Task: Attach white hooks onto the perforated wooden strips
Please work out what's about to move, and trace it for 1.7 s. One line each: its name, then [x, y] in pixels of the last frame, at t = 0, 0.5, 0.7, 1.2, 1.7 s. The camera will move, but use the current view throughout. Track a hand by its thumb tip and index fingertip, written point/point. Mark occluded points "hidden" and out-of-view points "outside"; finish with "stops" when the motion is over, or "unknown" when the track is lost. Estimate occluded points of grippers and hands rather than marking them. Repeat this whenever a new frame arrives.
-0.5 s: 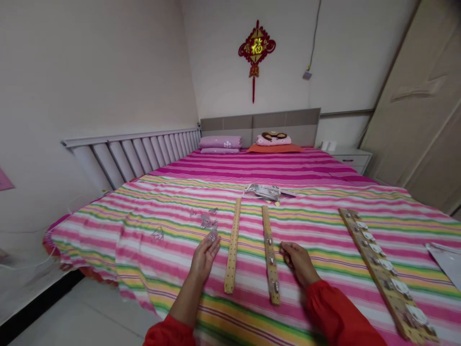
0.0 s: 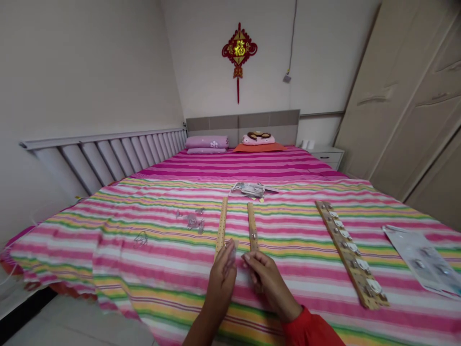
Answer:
clear adhesive hook: [231, 258] [256, 265] [259, 266] [260, 262] [259, 244]
left hand: [237, 262]/[234, 242] [256, 275]/[262, 270] [257, 276]/[262, 280] [260, 263]/[258, 263] [257, 242]/[255, 244]
right hand: [246, 252]/[246, 263] [262, 256]/[258, 260] [265, 258]/[263, 259] [268, 255]/[266, 257] [264, 241]/[265, 248]

